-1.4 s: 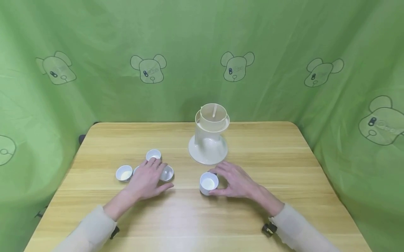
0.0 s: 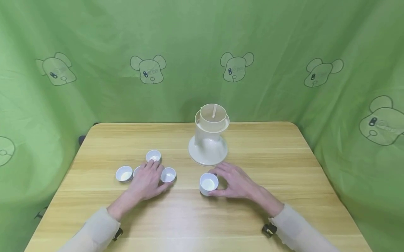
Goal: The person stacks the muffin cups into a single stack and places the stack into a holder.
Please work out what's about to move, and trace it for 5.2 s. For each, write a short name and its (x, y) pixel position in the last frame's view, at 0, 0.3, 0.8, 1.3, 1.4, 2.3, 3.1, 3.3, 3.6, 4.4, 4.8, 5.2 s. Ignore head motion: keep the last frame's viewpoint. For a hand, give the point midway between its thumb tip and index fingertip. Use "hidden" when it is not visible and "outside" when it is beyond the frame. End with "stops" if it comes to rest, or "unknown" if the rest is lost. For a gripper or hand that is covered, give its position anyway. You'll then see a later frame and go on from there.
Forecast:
white muffin cup: (168, 175) (172, 176) (178, 177) (185, 177) (187, 176) (198, 176) (205, 178) (207, 178) (208, 180) stops
left hand: (177, 176) (181, 177) (187, 177) (194, 177) (196, 176) (207, 177) (214, 178) (216, 178) (217, 179) stops

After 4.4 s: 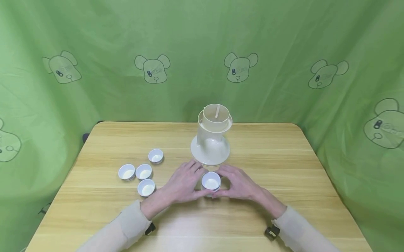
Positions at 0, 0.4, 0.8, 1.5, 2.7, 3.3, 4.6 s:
left hand: (220, 182) (220, 182) (220, 182) (218, 179) (188, 162) (176, 155) (168, 156)

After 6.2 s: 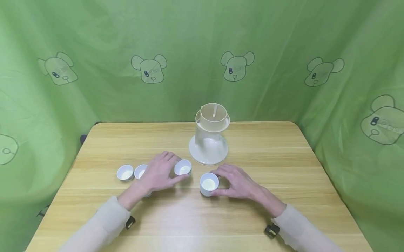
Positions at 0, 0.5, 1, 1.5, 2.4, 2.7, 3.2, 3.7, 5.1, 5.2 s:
white muffin cup: (183, 168) (189, 172) (195, 174) (201, 175) (208, 180) stops
left hand: (194, 167) (201, 171) (207, 174) (214, 175) (218, 180) (219, 180) (220, 179) (219, 179) (215, 178) (213, 177)

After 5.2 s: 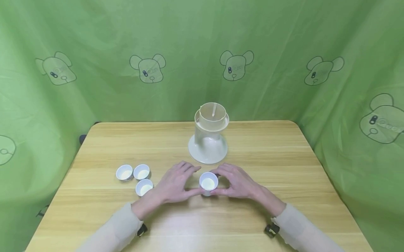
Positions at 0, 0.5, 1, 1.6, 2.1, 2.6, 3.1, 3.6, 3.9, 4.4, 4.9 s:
left hand: (213, 177) (199, 175) (183, 175) (161, 181) (155, 186) (155, 187) (156, 187) (156, 190) (157, 191) (160, 190) (162, 190)

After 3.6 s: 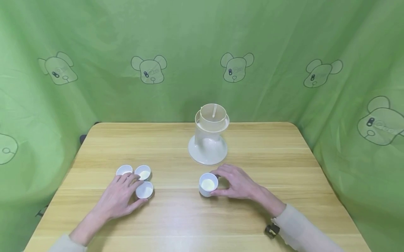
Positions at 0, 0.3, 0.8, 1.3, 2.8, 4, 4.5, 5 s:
white muffin cup: (145, 190) (145, 192) (147, 192) (150, 191) (174, 187) (192, 182) (200, 180) (206, 181)
left hand: (156, 190) (158, 191) (160, 190) (162, 190) (186, 186) (205, 182) (212, 179) (216, 180)

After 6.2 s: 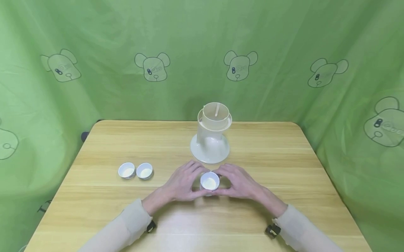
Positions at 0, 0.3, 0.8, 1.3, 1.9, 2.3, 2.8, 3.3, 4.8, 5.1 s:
left hand: (220, 181) (219, 181) (219, 181) (219, 181) (211, 177) (199, 173) (182, 171) (169, 171) (158, 169) (157, 171)

